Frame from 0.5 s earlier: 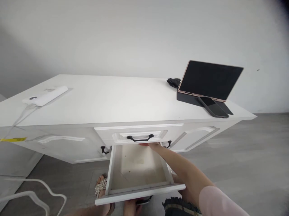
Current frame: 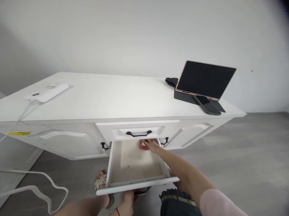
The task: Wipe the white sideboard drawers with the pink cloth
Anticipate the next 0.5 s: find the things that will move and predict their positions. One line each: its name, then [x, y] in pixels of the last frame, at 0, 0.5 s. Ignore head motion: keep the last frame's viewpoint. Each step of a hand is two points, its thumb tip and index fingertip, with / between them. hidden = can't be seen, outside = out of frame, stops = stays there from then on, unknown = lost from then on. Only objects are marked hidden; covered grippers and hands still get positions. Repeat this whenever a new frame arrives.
pink cloth: [144, 145] [146, 171]
right hand: [147, 148]/[143, 143] [146, 167]/[146, 164]

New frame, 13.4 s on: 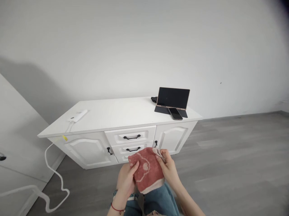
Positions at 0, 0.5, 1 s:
pink cloth: [147, 170] [142, 176] [138, 170]
right hand: [158, 156]/[159, 156] [142, 167]/[139, 166] [138, 176]/[138, 168]

